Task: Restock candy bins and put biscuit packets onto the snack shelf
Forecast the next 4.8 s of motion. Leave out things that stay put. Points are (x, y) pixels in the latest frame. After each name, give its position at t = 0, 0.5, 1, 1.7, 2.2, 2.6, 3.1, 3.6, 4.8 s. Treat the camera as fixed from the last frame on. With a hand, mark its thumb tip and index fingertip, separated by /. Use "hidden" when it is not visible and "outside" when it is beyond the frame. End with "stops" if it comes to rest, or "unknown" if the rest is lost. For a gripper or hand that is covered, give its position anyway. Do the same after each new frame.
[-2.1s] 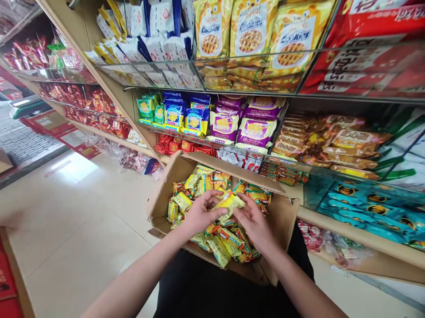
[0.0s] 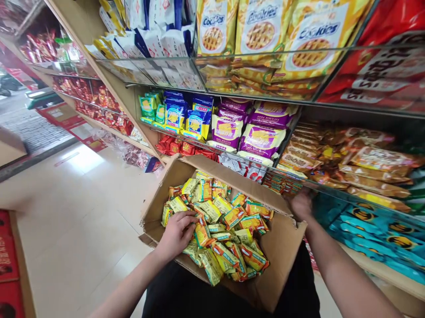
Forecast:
yellow-orange biscuit packet: hidden hidden (199, 204) (251, 239) (315, 228) hidden hidden hidden hidden
left hand: (194, 225)/(199, 223) (194, 194)/(195, 184) (194, 203)/(201, 198) (244, 225)/(242, 224) (235, 228)/(234, 213) (226, 225)/(223, 220) (227, 222)/(227, 220) (236, 214)/(237, 205) (254, 219)/(256, 220)
right hand: (285, 194)/(302, 187) (288, 197)/(303, 191) (306, 242)/(310, 231) (273, 228)/(256, 223) (327, 244)/(328, 230) (299, 199)/(298, 192) (287, 193)/(297, 184) (295, 195)/(307, 188) (281, 241)/(266, 233)

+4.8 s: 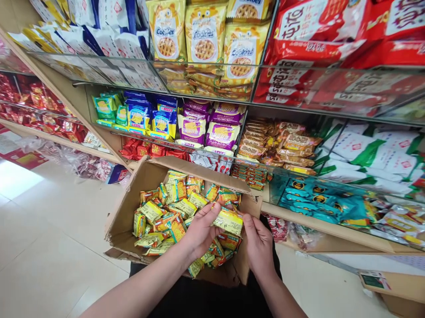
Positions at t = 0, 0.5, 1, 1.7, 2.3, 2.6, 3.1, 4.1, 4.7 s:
yellow-orange biscuit packet: (228, 221) (225, 228) (241, 226) hidden hidden hidden hidden hidden hidden
yellow-orange biscuit packet: hidden hidden hidden hidden hidden hidden hidden (232, 216) (282, 199)
left hand: (223, 204)/(226, 205) (231, 216)/(240, 207) (241, 226)/(244, 217) (208, 182)/(207, 175) (207, 182)/(205, 177) (207, 182)/(205, 177) (209, 185)/(206, 180) (225, 221)/(223, 210) (225, 230)/(222, 226)
right hand: (246, 217)/(235, 216) (251, 219)/(247, 203) (244, 230)/(243, 218) (261, 185)/(253, 183) (254, 186)/(259, 175) (251, 189)/(257, 176) (235, 224)/(222, 221) (239, 221)/(242, 199) (279, 204)/(288, 189)

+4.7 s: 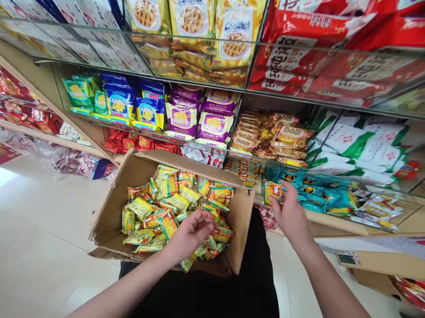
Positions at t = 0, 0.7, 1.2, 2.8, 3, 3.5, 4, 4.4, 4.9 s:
left hand: (217, 225)/(214, 221) (207, 234)/(210, 236) (214, 198)/(218, 190) (226, 236)/(223, 234) (221, 237)/(219, 237) (217, 239)/(218, 240) (199, 224)/(203, 221) (187, 198)/(193, 189) (198, 208)/(194, 195)
right hand: (270, 196)/(279, 181) (257, 178)/(258, 177) (259, 181)/(256, 180) (261, 177)/(262, 174) (262, 175)/(261, 174) (257, 180)/(254, 179) (256, 184)/(255, 183) (224, 220)/(219, 216) (216, 211)/(216, 201)

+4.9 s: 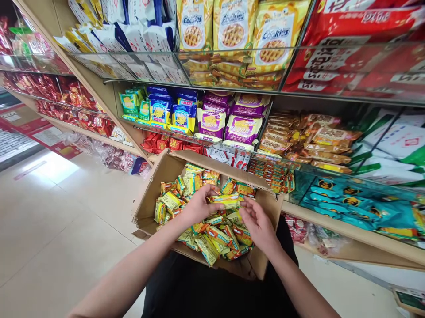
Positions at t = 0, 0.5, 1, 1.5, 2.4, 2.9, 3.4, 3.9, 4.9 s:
yellow-orange biscuit packet: (227, 201) (241, 205) (244, 210) (244, 216) (309, 197) hidden hidden hidden hidden
left hand: (224, 204)/(220, 192) (228, 192)/(230, 199) (230, 195)/(229, 205) (250, 219)/(242, 198) (243, 218)/(248, 205) (220, 175)/(217, 166) (217, 180)/(217, 167) (215, 181)/(216, 169) (215, 184)/(219, 169)
right hand: (242, 209)/(241, 200) (259, 201)/(255, 208) (263, 204)/(261, 217) (241, 240)/(243, 244) (307, 206)/(314, 194) (275, 183)/(267, 181) (273, 183)/(267, 179) (259, 182)/(254, 177) (274, 181)/(273, 179)

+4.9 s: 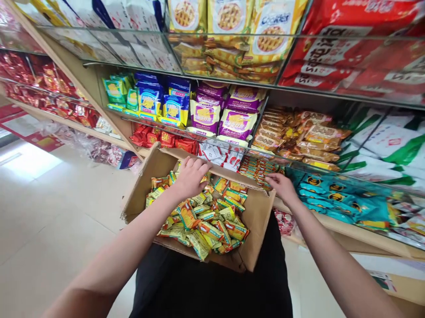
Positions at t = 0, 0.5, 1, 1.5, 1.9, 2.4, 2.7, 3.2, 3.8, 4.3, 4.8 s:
yellow-orange biscuit packet: hidden hidden (231, 210) (242, 211) (244, 213) (293, 193) hidden hidden hidden hidden hidden
yellow-orange biscuit packet: hidden hidden hidden hidden hidden hidden hidden hidden hidden (223, 202) (239, 221)
left hand: (206, 180)/(210, 166) (237, 218)/(242, 211) (231, 204)/(224, 194) (237, 204)/(237, 198) (242, 223)/(243, 191) (215, 205)/(223, 197) (209, 207)/(211, 201) (208, 207)/(211, 202) (202, 209)/(207, 203) (215, 192)/(215, 190) (243, 229)/(239, 219)
right hand: (265, 177)/(264, 176) (241, 225)/(234, 223) (248, 215)/(254, 196) (256, 230)/(255, 221) (255, 219)/(260, 202) (299, 199)/(297, 190) (287, 186)/(281, 185) (271, 186)/(273, 186) (280, 184)/(274, 184) (257, 216)/(255, 207) (241, 216)/(242, 206)

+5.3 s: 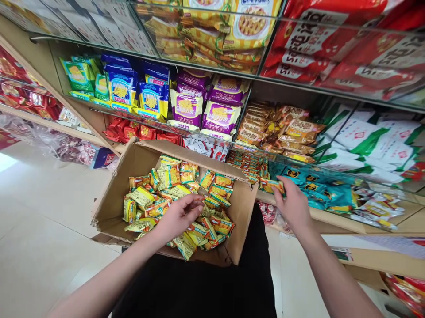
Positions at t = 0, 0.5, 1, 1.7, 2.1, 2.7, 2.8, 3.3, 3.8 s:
yellow-orange biscuit packet: hidden hidden hidden hidden hidden (189, 191) (195, 194) (209, 193) (213, 201)
left hand: (203, 208)/(205, 201) (198, 211)/(201, 208) (199, 212)/(201, 209) (183, 194)/(189, 188) (188, 205)/(195, 194) (194, 200)/(192, 188) (200, 200)/(197, 189) (203, 192)/(204, 181) (203, 184)/(205, 184)
right hand: (276, 185)/(277, 176) (263, 178)/(262, 176) (261, 175)/(259, 171) (262, 182)/(257, 180) (226, 226)/(220, 217) (209, 220)/(207, 207) (204, 213)/(208, 194) (218, 204)/(223, 186) (231, 201)/(227, 202)

